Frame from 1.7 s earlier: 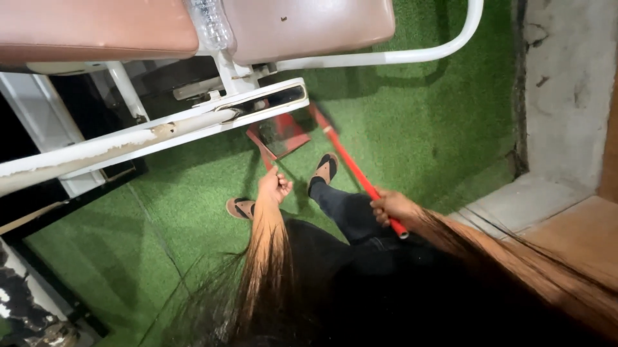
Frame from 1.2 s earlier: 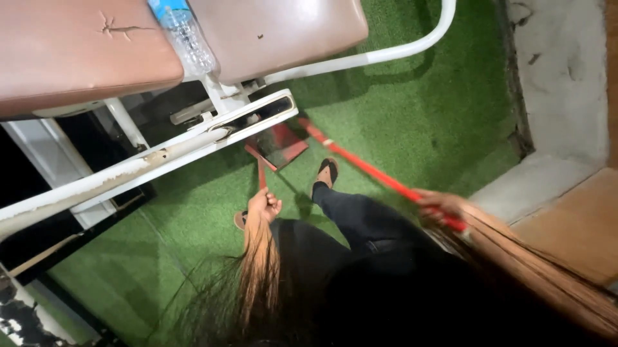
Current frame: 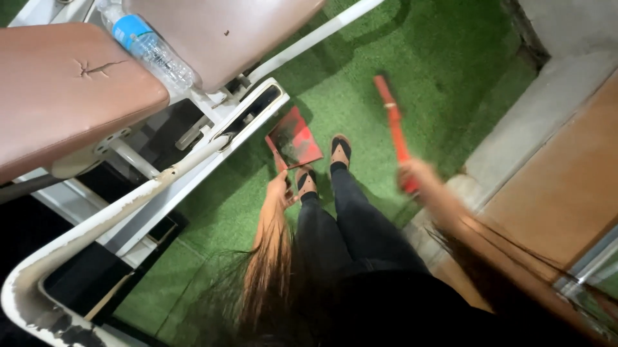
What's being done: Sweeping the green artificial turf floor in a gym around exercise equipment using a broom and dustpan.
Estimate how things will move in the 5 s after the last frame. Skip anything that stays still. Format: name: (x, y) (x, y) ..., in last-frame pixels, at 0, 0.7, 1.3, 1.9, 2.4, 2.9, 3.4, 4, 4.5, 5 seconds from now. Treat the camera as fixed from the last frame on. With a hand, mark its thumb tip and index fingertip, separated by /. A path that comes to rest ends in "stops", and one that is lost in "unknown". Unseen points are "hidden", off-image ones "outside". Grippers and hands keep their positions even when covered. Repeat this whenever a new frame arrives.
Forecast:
red broom: (396, 130) (448, 155) (369, 196) (401, 194) (409, 195) (376, 215) (432, 205) (432, 203) (366, 214) (435, 209)
red long-handled dustpan: (293, 143) (301, 145) (324, 140) (327, 142) (324, 144) (320, 148) (328, 148) (334, 144) stops
left hand: (285, 171)/(289, 177) (297, 175)/(300, 182) (311, 173)/(313, 180) (316, 178)/(316, 184) (311, 174)/(311, 181) (311, 184)/(308, 187) (315, 176)/(316, 180) (321, 177)/(320, 180) (319, 177)/(318, 176) (315, 178)/(314, 180)
right hand: (405, 164)/(406, 168) (463, 195)/(465, 199) (402, 244)/(396, 232) (404, 232)/(398, 235) (429, 252)/(423, 234) (417, 270)/(411, 252) (419, 245)/(420, 239) (447, 259)/(442, 244) (395, 268)/(391, 249) (420, 251)/(425, 236)

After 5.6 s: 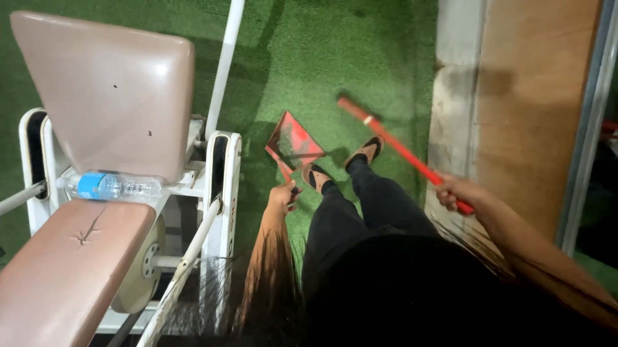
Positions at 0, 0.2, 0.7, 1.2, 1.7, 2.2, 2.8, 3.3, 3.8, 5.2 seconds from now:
red broom: (396, 146) (412, 135) (382, 162) (374, 156) (380, 160) (462, 124) (462, 84) (477, 92) (466, 99) (450, 81)
red long-handled dustpan: (292, 145) (292, 144) (291, 144) (292, 143) (306, 132) (345, 104) (363, 88) stops
left hand: (294, 181)/(297, 184) (293, 185)/(295, 185) (291, 184)/(293, 183) (291, 186)/(296, 190) (296, 180)/(299, 184) (335, 148)/(337, 152) (358, 135)/(361, 139) (367, 127)/(369, 132) stops
right hand: (436, 190)/(428, 170) (420, 181)/(420, 163) (433, 196)/(421, 180) (398, 194)/(396, 179) (429, 207)/(422, 186) (503, 143)/(508, 147) (475, 112)/(476, 110) (514, 118)/(523, 129) (518, 117)/(530, 125) (478, 129)/(473, 116)

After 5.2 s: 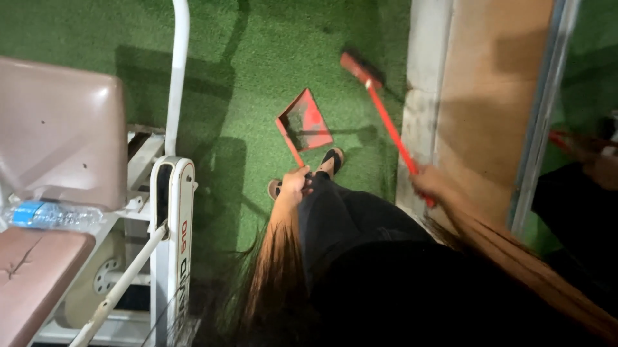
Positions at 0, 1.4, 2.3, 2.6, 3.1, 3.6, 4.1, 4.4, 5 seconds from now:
red broom: (388, 123) (385, 129) (377, 159) (395, 119) (370, 163) (385, 129) (379, 139) (388, 129) (389, 120)
right hand: (412, 176)/(411, 160) (414, 185)/(412, 164) (436, 202)/(425, 184) (441, 181)/(433, 159) (423, 210)/(412, 188) (401, 187)/(405, 163) (434, 202)/(425, 176) (407, 189)/(408, 164) (418, 188)/(414, 161)

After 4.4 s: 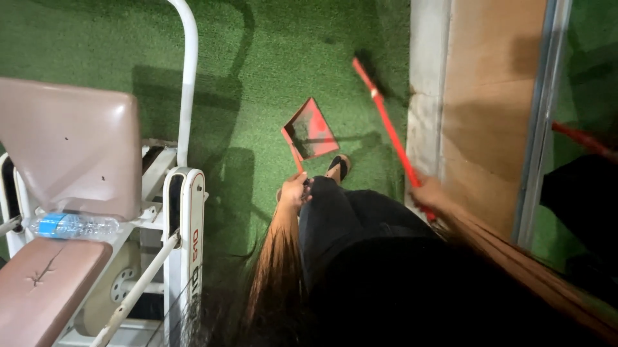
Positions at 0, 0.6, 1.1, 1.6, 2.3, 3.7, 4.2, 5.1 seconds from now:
red broom: (390, 131) (389, 121) (365, 166) (375, 158) (396, 129) outside outside outside
red long-handled dustpan: (309, 132) (309, 133) (306, 137) (305, 137) (314, 140) outside outside outside
left hand: (305, 173)/(305, 172) (305, 172)/(307, 171) (306, 172)/(308, 173) (311, 177)/(315, 182) (298, 173)/(300, 176) (224, 4)/(226, 6) outside outside
right hand: (411, 190)/(412, 165) (421, 187)/(416, 160) (425, 221)/(412, 199) (406, 204)/(402, 197) (442, 196)/(437, 186) (361, 66)/(366, 46) outside outside

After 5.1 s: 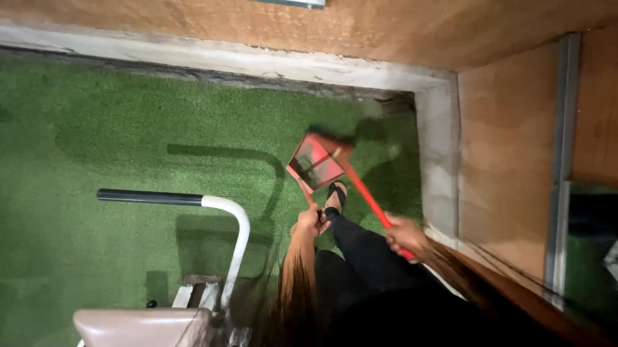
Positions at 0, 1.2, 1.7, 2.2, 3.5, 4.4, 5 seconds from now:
red broom: (363, 189) (390, 157) (381, 191) (442, 164) (415, 169) (419, 178) (400, 172)
red long-handled dustpan: (314, 164) (312, 165) (314, 165) (339, 149) (382, 114) (388, 121) (390, 124)
left hand: (320, 207)/(323, 211) (328, 201)/(331, 204) (327, 203)/(331, 205) (339, 196)/(340, 198) (367, 145)/(365, 149) (364, 152)/(364, 153) (367, 150)/(367, 151)
right hand: (386, 229)/(379, 222) (416, 199)/(411, 187) (426, 227)/(414, 212) (470, 214)/(461, 201) (415, 214)/(413, 202) (398, 213)/(392, 214) (387, 204)/(369, 213)

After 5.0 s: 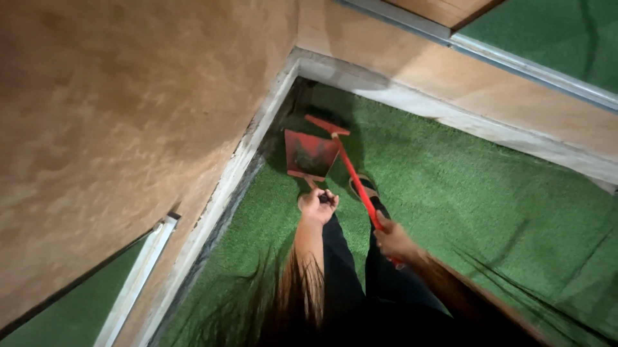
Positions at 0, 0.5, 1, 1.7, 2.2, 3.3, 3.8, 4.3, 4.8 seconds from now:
red broom: (357, 182) (382, 206) (476, 242) (471, 226) (436, 188) (426, 155) (428, 164) (410, 198) (389, 301)
red long-handled dustpan: (310, 156) (309, 161) (334, 158) (338, 151) (332, 134) (332, 143) (323, 168) (300, 213) (297, 289)
left hand: (323, 190)/(324, 191) (319, 196)/(319, 201) (320, 213)/(321, 218) (331, 196)/(328, 200) (331, 184)/(330, 188) (327, 197)/(325, 201) (333, 239)/(335, 240) (335, 258)/(337, 266) (343, 317)/(346, 326)
right hand: (378, 220)/(378, 231) (440, 264)/(430, 254) (526, 279)/(503, 274) (513, 299)/(507, 259) (474, 244)/(466, 206) (490, 196)/(466, 167) (521, 190)/(467, 153) (504, 213)/(462, 180) (470, 314)/(431, 281)

